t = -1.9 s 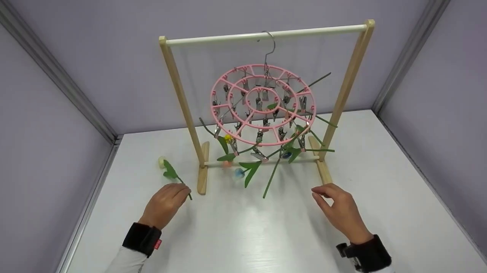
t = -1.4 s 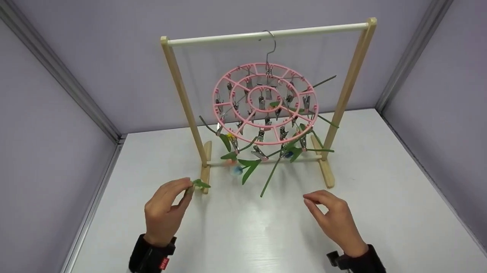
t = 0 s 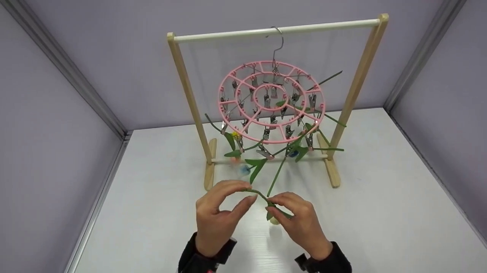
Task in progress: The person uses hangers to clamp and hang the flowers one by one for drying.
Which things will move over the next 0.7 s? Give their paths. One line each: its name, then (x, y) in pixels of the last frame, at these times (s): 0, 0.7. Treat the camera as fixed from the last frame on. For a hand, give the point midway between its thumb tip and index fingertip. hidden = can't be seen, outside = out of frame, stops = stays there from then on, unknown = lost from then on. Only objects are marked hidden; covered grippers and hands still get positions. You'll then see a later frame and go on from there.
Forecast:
cream white tulip: (268, 202) (280, 201)
left hand: (249, 187) (207, 114)
right hand: (267, 204) (279, 202)

